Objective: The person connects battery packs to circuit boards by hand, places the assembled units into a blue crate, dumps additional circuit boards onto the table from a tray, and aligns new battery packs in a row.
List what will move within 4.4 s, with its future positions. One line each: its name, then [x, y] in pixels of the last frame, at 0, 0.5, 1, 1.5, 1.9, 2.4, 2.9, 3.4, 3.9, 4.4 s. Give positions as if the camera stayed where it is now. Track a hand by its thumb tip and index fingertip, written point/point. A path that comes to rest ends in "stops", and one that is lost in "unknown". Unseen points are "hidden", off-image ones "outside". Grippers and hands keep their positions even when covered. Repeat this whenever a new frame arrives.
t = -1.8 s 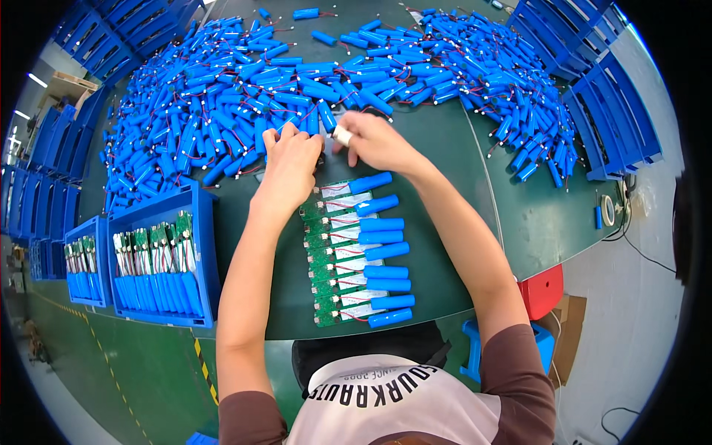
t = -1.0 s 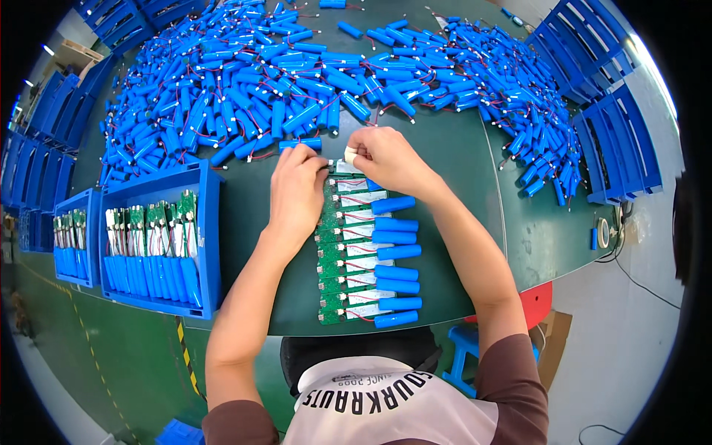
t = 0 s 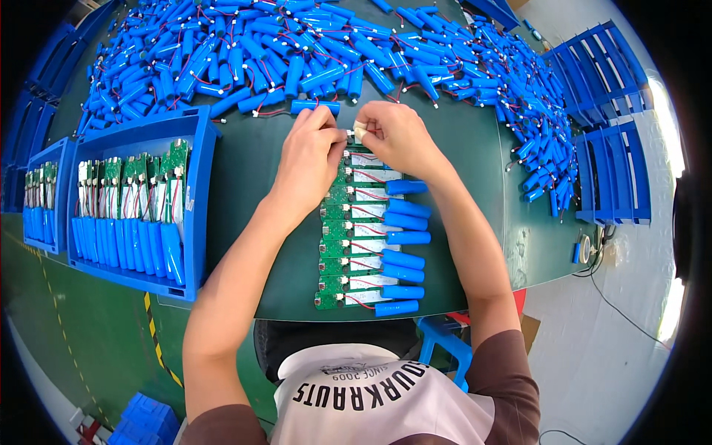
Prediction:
green circuit board with white strip: [350, 138] [352, 139] [352, 139] [349, 137] [365, 138] [352, 131] [422, 156] [428, 157] [424, 155] [424, 161]
blue battery pack: hidden hidden hidden hidden [406, 138] [404, 153] [431, 200] hidden hidden hidden
row of assembled battery and circuit board units: [370, 236] [370, 236] [370, 236] [370, 236] [370, 236] [372, 234] [359, 216] [361, 214] [354, 211] [356, 208]
left hand: [341, 146]/[343, 140] [344, 145]/[344, 136] [343, 145]/[344, 137] [339, 144]/[342, 139] [341, 143]/[341, 136] [417, 281]/[408, 231] [362, 283]/[354, 220] [377, 257]/[362, 214] [367, 258]/[358, 213] [365, 259]/[359, 215]
right hand: [362, 130]/[364, 126] [363, 136]/[365, 131] [366, 135]/[367, 130] [362, 137]/[360, 132] [422, 113]/[401, 110] [395, 161]/[389, 135] [399, 246]/[414, 190] [388, 258]/[389, 198] [382, 255]/[386, 191] [381, 260]/[379, 201]

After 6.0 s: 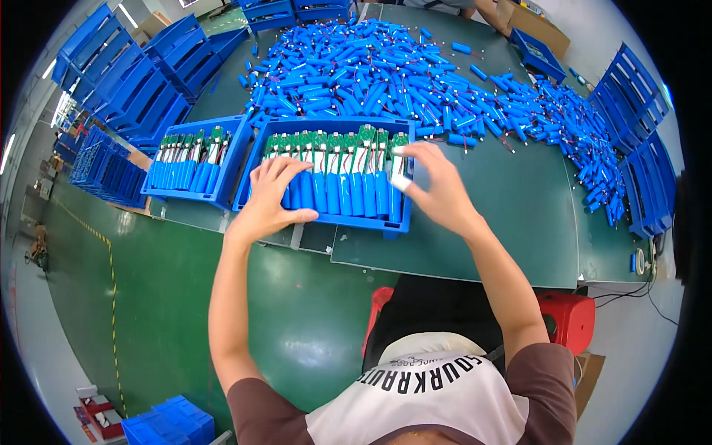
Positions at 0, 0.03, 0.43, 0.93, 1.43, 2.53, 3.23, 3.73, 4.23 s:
row of assembled battery and circuit board units: [334, 172] [335, 172] [333, 171] [333, 171] [329, 203] [350, 184] [324, 178] [183, 130] [180, 147]
blue plastic crate: [328, 175] [328, 175] [328, 175] [339, 168] [333, 206] [352, 194] [328, 194] [191, 138] [186, 155]
left hand: [313, 214]/[308, 167] [314, 215]/[307, 165] [238, 189]/[236, 186] [281, 166]/[246, 160] [228, 229]/[247, 262] [322, 293]/[338, 290] [231, 213]/[234, 203] [127, 168]/[131, 163] [129, 186]/[135, 180]
right hand: [397, 178]/[400, 151] [408, 173]/[412, 149] [415, 177]/[408, 173] [407, 176]/[403, 168] [407, 162]/[402, 168] [431, 120]/[427, 113] [438, 128]/[417, 130] [243, 79]/[239, 87] [223, 96]/[222, 109]

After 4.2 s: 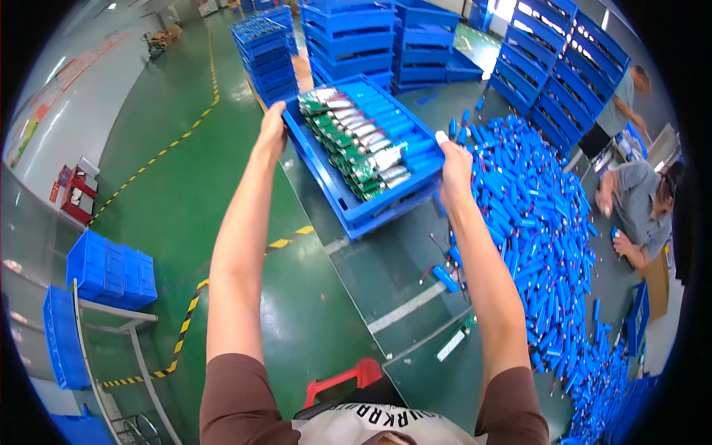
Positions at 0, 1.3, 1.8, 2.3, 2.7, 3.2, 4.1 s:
green circuit board with white strip: [456, 339] [452, 335] [469, 402] [468, 406] [465, 395] [459, 394] [457, 395]
blue battery pack: hidden [536, 357] [534, 348] [503, 392] hidden hidden hidden
left hand: [282, 100]/[292, 100] [437, 317]/[464, 318] [457, 395]/[468, 388] [499, 376]/[500, 375] [459, 383]/[470, 379] [448, 394]/[465, 389] [452, 396]/[463, 391]
right hand: [438, 133]/[427, 142] [495, 441]/[501, 437] [520, 343]/[526, 338] [493, 384]/[498, 381] [476, 398]/[479, 394] [468, 398]/[471, 400] [462, 399]/[467, 397]

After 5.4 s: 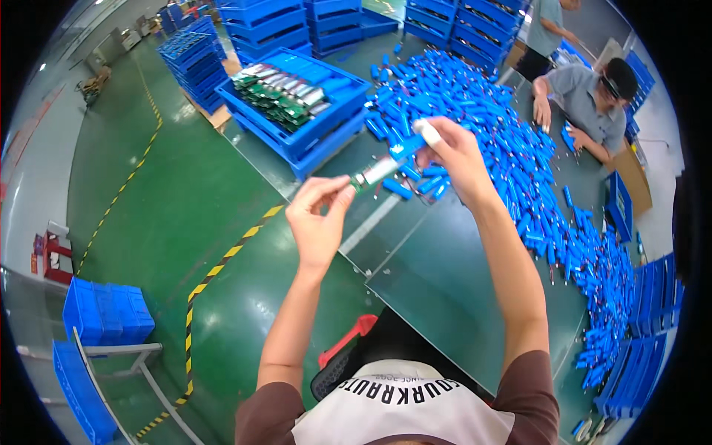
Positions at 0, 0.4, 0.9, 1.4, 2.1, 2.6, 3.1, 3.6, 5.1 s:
green circuit board with white strip: [373, 175] [316, 108] [307, 109] hidden hidden hidden hidden hidden hidden
blue battery pack: [408, 146] [345, 90] hidden hidden hidden hidden hidden hidden hidden
blue plastic tray: hidden hidden hidden hidden hidden hidden [568, 326] [561, 233] [503, 192]
pile of green circuit boards: hidden hidden hidden hidden hidden hidden [575, 331] [560, 245] [518, 312]
left hand: [349, 190]/[346, 179] [305, 116]/[303, 116] [297, 120]/[276, 108] [265, 109]/[247, 102] [420, 247]/[425, 223] [529, 306]/[554, 283] [524, 342]/[554, 304] [516, 307]/[545, 268] [473, 305]/[478, 273]
right hand: [422, 128]/[412, 128] [354, 80]/[356, 78] [396, 175]/[391, 160] [589, 422]/[592, 423] unknown

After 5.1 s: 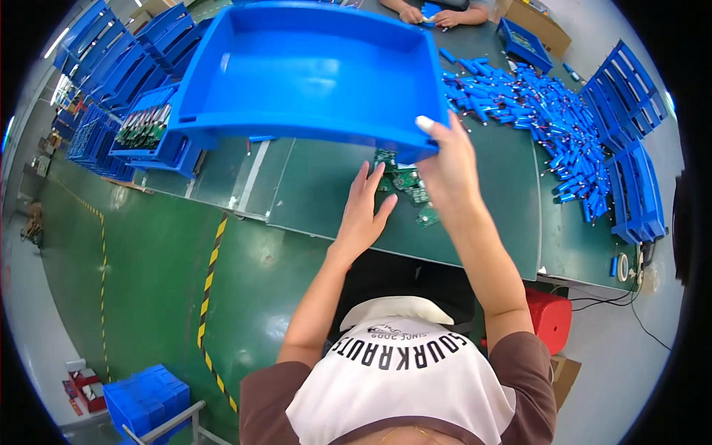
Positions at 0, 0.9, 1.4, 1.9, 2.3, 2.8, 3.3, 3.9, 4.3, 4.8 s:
blue plastic tray: [311, 78] [288, 138] stops
pile of green circuit boards: [409, 187] [409, 187] [412, 139] [410, 145] stops
bunch of blue battery packs: [578, 184] [578, 184] [578, 184] [570, 188] [550, 180] [507, 163] [500, 160] stops
blue battery pack: hidden hidden hidden hidden hidden [511, 200] [511, 194] [511, 223] [504, 245] [504, 241]
blue battery pack: hidden hidden hidden hidden hidden hidden [550, 192] [550, 192] [546, 216] [517, 232]
left hand: [390, 196]/[374, 164] [244, 200]/[218, 204] [401, 196]/[407, 154] [429, 229]/[450, 203] [511, 226]/[540, 179] [499, 192]/[510, 147] [499, 210]/[515, 193] [497, 234]/[514, 225] [492, 248]/[508, 239] [494, 243]/[510, 229]
right hand: [420, 116]/[423, 96] [381, 216]/[403, 171] [396, 190]/[411, 141] [589, 198]/[601, 197] [569, 168]/[573, 164] [514, 153]/[523, 144] [533, 214]/[542, 202] [551, 210]/[557, 198] [547, 223]/[542, 223] [538, 187]/[539, 189]

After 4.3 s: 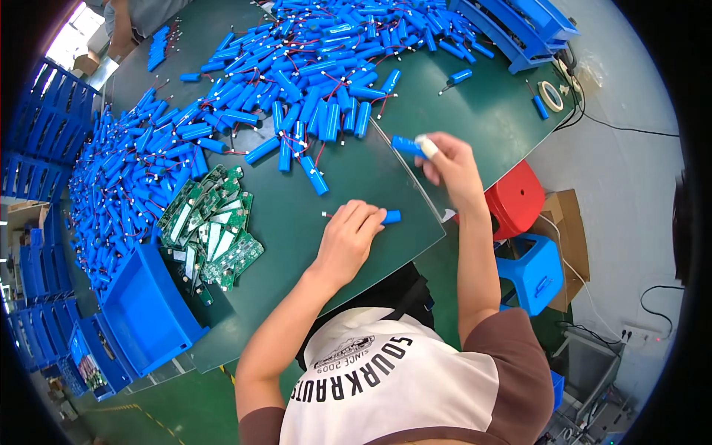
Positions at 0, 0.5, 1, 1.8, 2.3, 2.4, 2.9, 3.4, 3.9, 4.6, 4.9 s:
blue battery pack: [384, 217] [380, 215] [379, 234] [363, 241] [352, 256] [351, 256] [358, 264] [349, 258] [370, 243] [368, 239] [358, 254]
blue battery pack: [408, 147] [383, 203] [380, 222] [357, 231] [346, 246] [345, 245] [351, 254] [340, 248] [356, 243] [353, 239] [344, 250]
blue battery pack: hidden hidden [377, 209] [358, 218] [348, 234] [347, 232] [352, 241] [341, 236] [359, 223] [359, 219] [348, 233]
blue battery pack: hidden hidden hidden [356, 206] [346, 223] [346, 220] [351, 229] [338, 224] [353, 213] [356, 207] [345, 221]
blue battery pack: [314, 175] [314, 175] [314, 175] [314, 175] [351, 207] [352, 206] [353, 214] [338, 212] [353, 198] [358, 192] [348, 206]
blue battery pack: hidden hidden hidden hidden hidden hidden [336, 140] [333, 201] [345, 194] [347, 190] [337, 200]
blue battery pack: hidden hidden hidden hidden hidden hidden hidden hidden hidden [348, 153] [333, 166]
left hand: [375, 229]/[383, 210] [371, 224]/[375, 200] [371, 242]/[376, 218] [363, 249]/[358, 210] [356, 262]/[347, 213] [357, 261]/[346, 209] [372, 268]/[340, 212] [365, 258]/[336, 205] [381, 246]/[354, 192] [381, 244]/[338, 184] [371, 256]/[329, 197]
right hand: [419, 146]/[414, 147] [376, 117]/[381, 114] [401, 204]/[395, 194] [350, 198]/[340, 182] [344, 210]/[340, 194] [336, 165]/[338, 150] [377, 148]/[376, 135] [343, 198]/[337, 189] [360, 136]/[346, 127] [358, 142]/[352, 132] [344, 150]/[345, 154]

